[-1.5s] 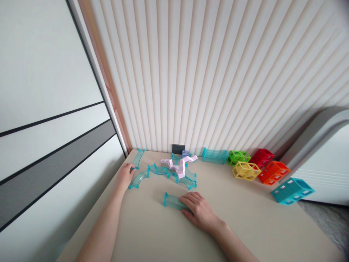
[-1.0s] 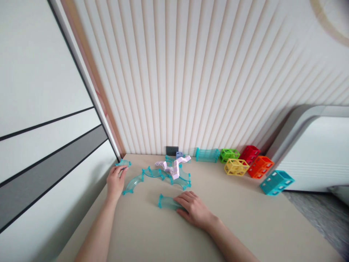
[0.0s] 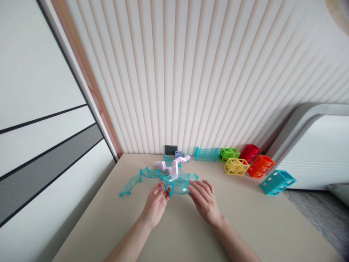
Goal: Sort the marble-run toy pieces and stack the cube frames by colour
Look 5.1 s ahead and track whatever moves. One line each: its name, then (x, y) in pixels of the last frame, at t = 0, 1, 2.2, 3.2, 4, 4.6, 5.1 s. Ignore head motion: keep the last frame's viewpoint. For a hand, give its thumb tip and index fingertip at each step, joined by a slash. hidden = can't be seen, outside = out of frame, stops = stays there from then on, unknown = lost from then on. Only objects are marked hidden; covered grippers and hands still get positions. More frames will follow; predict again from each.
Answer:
clear teal S-shaped track half: (183, 188) (184, 190) (190, 188) (189, 189) (187, 191) (189, 189) (193, 191)
clear teal S-shaped track half: (178, 184) (179, 187) (183, 185) (180, 190) (181, 192) (175, 190) (176, 191)
left hand: (164, 185)/(164, 185) (168, 188)/(169, 189) (179, 197)/(179, 186) (181, 198)/(180, 188) (182, 200)/(180, 189) (181, 199)/(174, 190) (176, 196)/(177, 186)
right hand: (192, 193)/(188, 186) (192, 193)/(190, 187) (193, 190)/(194, 176) (189, 191)/(190, 178) (187, 192)/(188, 178) stops

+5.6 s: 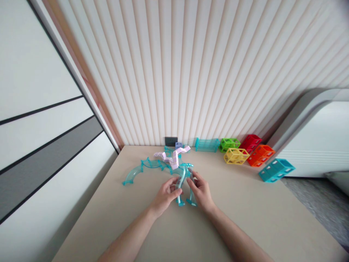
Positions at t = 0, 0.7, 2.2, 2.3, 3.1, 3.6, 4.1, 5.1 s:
clear teal S-shaped track half: (191, 186) (189, 185) (181, 184) (181, 184) (179, 173) (181, 174) stops
clear teal S-shaped track half: (181, 184) (176, 180) (176, 182) (176, 183) (172, 172) (176, 174) stops
left hand: (182, 189)/(183, 178) (175, 181)/(179, 175) (175, 180)/(177, 177) (175, 180)/(177, 178) (175, 182)/(173, 170) (178, 185)/(177, 173) stops
right hand: (188, 178)/(186, 171) (191, 177)/(187, 170) (189, 194)/(178, 190) (187, 195)/(176, 191) (187, 185)/(185, 173) (184, 185)/(181, 175) (183, 186)/(181, 179) (185, 184)/(183, 178)

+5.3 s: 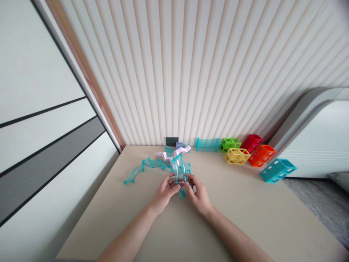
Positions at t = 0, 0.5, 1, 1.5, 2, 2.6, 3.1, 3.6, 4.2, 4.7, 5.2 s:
clear teal S-shaped track half: (183, 175) (183, 174) (182, 174) (176, 169) (176, 170) (179, 171) (180, 171) (180, 172) (181, 174) (180, 176) (176, 173)
clear teal S-shaped track half: (178, 175) (177, 174) (177, 174) (171, 170) (172, 170) (178, 172) (179, 172) (179, 173) (180, 172) (179, 174) (176, 175)
left hand: (179, 185)/(178, 175) (179, 185)/(178, 175) (179, 184)/(177, 173) (174, 179)/(171, 170) (175, 181)/(172, 169) (164, 172)/(162, 163) (165, 172)/(167, 168) (163, 172)/(165, 166) (166, 174)/(167, 172) (167, 179)/(167, 174) (161, 171)/(160, 168)
right hand: (186, 183)/(184, 178) (185, 183)/(184, 178) (184, 184)/(182, 178) (184, 185)/(182, 174) (184, 184)/(182, 172) (197, 174)/(196, 164) (198, 174)/(197, 163) (196, 177)/(196, 163) (197, 173)/(191, 167) (197, 172)/(189, 171) (193, 180)/(191, 165)

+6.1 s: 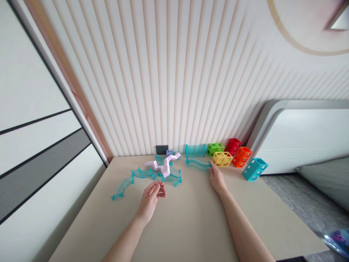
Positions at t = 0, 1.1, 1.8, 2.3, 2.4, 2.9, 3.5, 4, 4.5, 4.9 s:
clear teal arched track half: (171, 179) (171, 179) (171, 179) (171, 179) (171, 179) (171, 179) (172, 182) (171, 184) (171, 187) (171, 190)
clear teal arched track half: (174, 173) (174, 173) (174, 173) (174, 173) (174, 173) (175, 175) (176, 175) (174, 178) (173, 181) (173, 183)
left hand: (160, 184)/(163, 185) (163, 186)/(165, 187) (163, 186)/(165, 188) (164, 187)/(166, 188) (164, 187)/(166, 188) (166, 188)/(168, 190) (165, 198)/(173, 182) (165, 192)/(166, 177) (164, 192)/(165, 186) (163, 193)/(164, 187)
right hand: (210, 168)/(207, 161) (204, 170)/(201, 162) (204, 171)/(200, 162) (182, 184)/(177, 176) (180, 186)/(175, 177) (180, 189)/(178, 181) (179, 188)/(177, 183) (180, 189)/(178, 186) (182, 189)/(182, 188) (183, 185)/(182, 186)

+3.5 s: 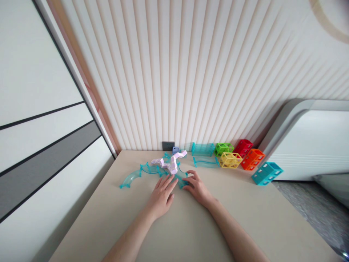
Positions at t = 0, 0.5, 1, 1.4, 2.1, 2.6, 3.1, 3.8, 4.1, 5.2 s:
clear teal arched track half: (178, 179) (177, 181) (178, 184) (177, 187) stops
clear teal arched track half: (182, 172) (180, 175) (179, 178) (179, 180) (181, 175) (179, 185) (183, 185) (184, 174) (191, 172) (178, 187)
left hand: (170, 194)/(178, 179) (170, 188)/(172, 174) (169, 187)/(170, 182) (168, 188)/(170, 183) (171, 189)/(167, 173) (171, 187)/(170, 176) (179, 199)/(176, 184) (172, 191)/(174, 181) (170, 192)/(171, 184) (168, 191)/(168, 177)
right hand: (184, 185)/(182, 181) (185, 186)/(183, 183) (187, 186)/(187, 186) (188, 183)/(187, 184) (192, 175)/(190, 182) (188, 184)/(186, 183) (193, 178)/(189, 171) (188, 179)/(186, 170) (194, 174)/(192, 171) (183, 193)/(175, 186)

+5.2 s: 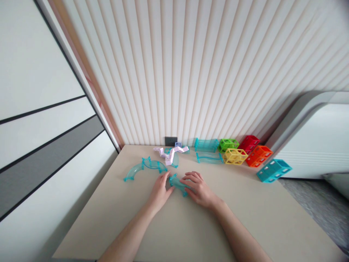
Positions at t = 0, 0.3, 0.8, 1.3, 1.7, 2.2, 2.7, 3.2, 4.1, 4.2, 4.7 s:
clear teal arched track half: (181, 183) (189, 173) (179, 178) (181, 178) (181, 180) (182, 181) (182, 181) (180, 179) stops
left hand: (171, 186)/(171, 172) (174, 188)/(172, 173) (177, 189)/(175, 176) (175, 189)/(175, 179) (177, 188)/(176, 180) (179, 188)/(176, 179) (174, 187)/(176, 177) (172, 185)/(173, 175) (169, 182)/(169, 172) stops
right hand: (186, 188)/(178, 182) (188, 179)/(186, 170) (179, 187)/(177, 180) (181, 191)/(175, 185) (182, 189)/(175, 182) (189, 180)/(185, 175) (188, 190)/(185, 180) (185, 187)/(183, 175) (184, 184)/(185, 175) stops

